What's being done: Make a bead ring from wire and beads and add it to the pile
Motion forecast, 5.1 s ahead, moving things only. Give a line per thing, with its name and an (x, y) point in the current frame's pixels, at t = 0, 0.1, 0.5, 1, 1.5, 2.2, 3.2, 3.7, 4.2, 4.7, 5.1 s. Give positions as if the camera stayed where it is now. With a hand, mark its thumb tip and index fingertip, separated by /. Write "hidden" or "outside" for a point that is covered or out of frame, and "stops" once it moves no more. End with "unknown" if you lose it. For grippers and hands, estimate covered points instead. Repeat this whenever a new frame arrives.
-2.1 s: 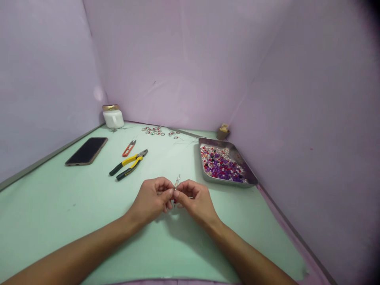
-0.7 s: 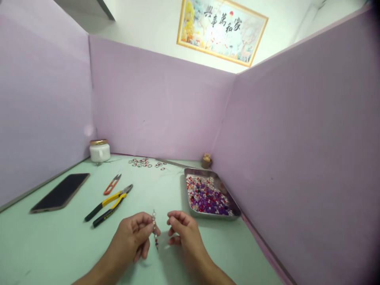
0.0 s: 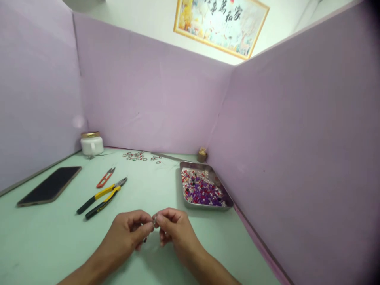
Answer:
beaded wire ring: (154, 222) (154, 223) (153, 226) (153, 234) (152, 228) (151, 237) (147, 199) (154, 211) (155, 215) (153, 223) (152, 226)
left hand: (157, 225)/(155, 232) (156, 224)/(154, 232) (155, 226)/(155, 233) (151, 230)/(152, 242) (152, 231)/(154, 238) (150, 236)/(151, 245) (135, 202)/(137, 202) (144, 213)/(147, 212) (145, 213)/(147, 210) (147, 214)/(147, 214) (147, 215)/(148, 215)
right hand: (156, 218)/(154, 222) (155, 219)/(152, 222) (153, 222)/(155, 226) (153, 227)/(154, 232) (153, 227)/(154, 230) (152, 234)/(154, 235) (164, 210)/(162, 209) (170, 205)/(165, 204) (169, 207)/(165, 210) (165, 211)/(160, 213) (164, 215)/(160, 217)

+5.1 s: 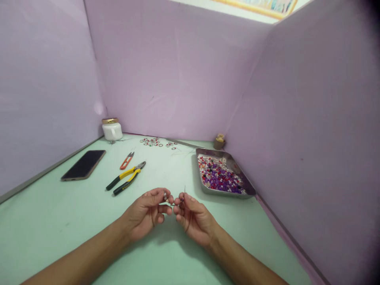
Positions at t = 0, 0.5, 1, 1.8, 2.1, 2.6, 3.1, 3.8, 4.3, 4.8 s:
beaded wire ring: (173, 204) (173, 222) (175, 200) (167, 194) (173, 200) (173, 204) (173, 209) (171, 209) (171, 210) (169, 212)
left hand: (168, 194)/(169, 194) (172, 211)/(172, 217) (169, 196)/(171, 192) (166, 190)/(165, 192) (171, 197)/(169, 196) (169, 196)/(171, 198) (172, 201)/(171, 207) (174, 203)/(172, 210) (173, 205)/(171, 211) (172, 207)/(170, 213)
right hand: (185, 195)/(180, 197) (180, 216)/(178, 220) (184, 194)/(183, 198) (187, 192)/(184, 187) (183, 191)/(178, 194) (181, 196)/(180, 197) (180, 199)/(178, 203) (177, 200)/(176, 204) (176, 202)/(174, 207) (173, 205)/(173, 210)

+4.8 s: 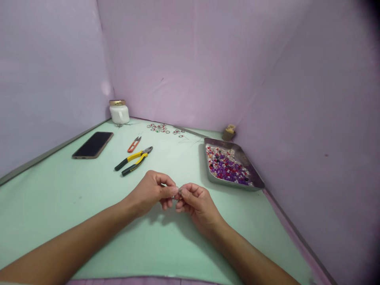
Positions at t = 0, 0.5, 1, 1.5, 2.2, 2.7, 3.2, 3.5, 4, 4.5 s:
beaded wire ring: (177, 196) (181, 190) (180, 193) (179, 197) (177, 197) (177, 193) (176, 196) (177, 193) (193, 178) (199, 171)
yellow and black pliers: (137, 159) (137, 159) (137, 159) (137, 159) (137, 159) (137, 159) (137, 159) (137, 159) (141, 158) (156, 159)
left hand: (180, 191)/(178, 197) (181, 188)/(179, 188) (180, 190)/(179, 191) (181, 193)/(180, 197) (176, 195)/(177, 196) (174, 192)/(176, 191) (175, 192)/(176, 195) (175, 190)/(178, 194) (139, 162)/(142, 161) (145, 175)/(156, 167)
right hand: (182, 189)/(181, 194) (185, 186)/(183, 192) (182, 188)/(182, 192) (180, 193)/(183, 196) (179, 195)/(179, 198) (179, 194)/(179, 192) (178, 196)/(169, 189) (179, 196)/(173, 189) (193, 178)/(190, 173) (197, 172)/(197, 168)

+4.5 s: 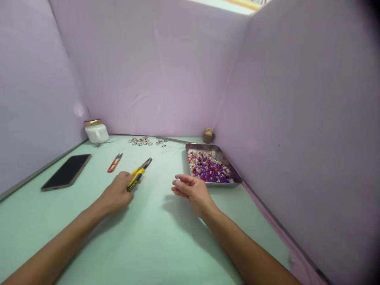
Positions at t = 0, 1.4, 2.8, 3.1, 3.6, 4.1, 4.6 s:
beaded wire ring: (178, 180) (181, 179) (184, 175) (183, 178) (181, 180) (181, 176) (168, 193)
yellow and black pliers: (137, 175) (157, 187) (157, 190) (157, 188) (157, 195) (156, 200) (133, 185)
left hand: (126, 194)/(138, 183) (134, 203)/(155, 187) (135, 219)/(164, 192) (136, 211)/(162, 188) (138, 218)/(159, 207) (130, 234)/(157, 215) (134, 192)/(135, 187)
right hand: (175, 181)/(177, 177) (176, 184)/(177, 176) (179, 179)/(182, 171) (177, 182)/(179, 172) (175, 185)/(176, 175) (178, 180)/(179, 170) (169, 190)/(165, 188)

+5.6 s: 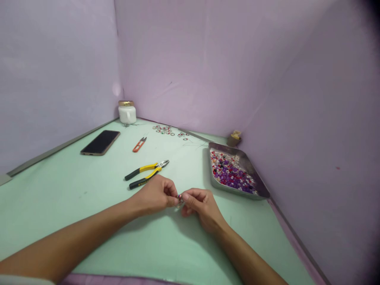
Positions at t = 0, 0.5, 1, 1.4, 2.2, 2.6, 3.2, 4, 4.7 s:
beaded wire ring: (180, 199) (181, 202) (181, 192) (180, 196) (181, 198) (184, 193) (184, 190) (188, 195) (188, 196)
left hand: (177, 202)/(176, 202) (178, 203)/(178, 200) (180, 194)/(177, 192) (180, 195)/(181, 197) (177, 205)/(179, 207) (181, 200)/(179, 200) (183, 197)/(181, 196) (187, 200)/(185, 200) (185, 203)/(185, 206)
right hand: (182, 195)/(180, 201) (181, 199)/(180, 203) (180, 196)/(180, 196) (180, 199)/(182, 202) (182, 193)/(182, 198) (183, 196)/(182, 191) (185, 196)/(184, 188) (186, 197)/(189, 194) (186, 198)/(193, 196)

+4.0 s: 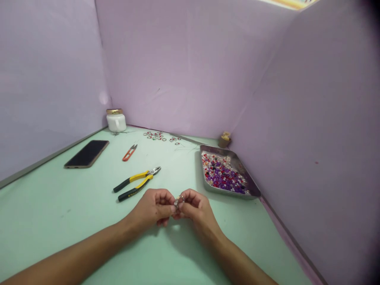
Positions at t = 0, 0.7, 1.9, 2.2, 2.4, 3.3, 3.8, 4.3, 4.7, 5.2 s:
beaded wire ring: (179, 203) (179, 204) (178, 202) (179, 203) (180, 204) (178, 201) (176, 199) (174, 197) (173, 197) (171, 190)
left hand: (177, 209)/(175, 209) (176, 212)/(176, 215) (177, 206)/(175, 206) (177, 210)/(178, 209) (177, 208)/(179, 207) (178, 204)/(178, 202) (177, 202)/(174, 202) (175, 195)/(175, 196) (174, 194)/(173, 195) (172, 190)/(172, 192)
right hand: (177, 205)/(180, 202) (177, 206)/(184, 204) (176, 200)/(180, 201) (176, 204)/(180, 202) (175, 206)/(176, 202) (174, 208)/(174, 210) (174, 206)/(177, 213) (175, 208)/(175, 198) (173, 206)/(173, 200) (177, 197)/(173, 198)

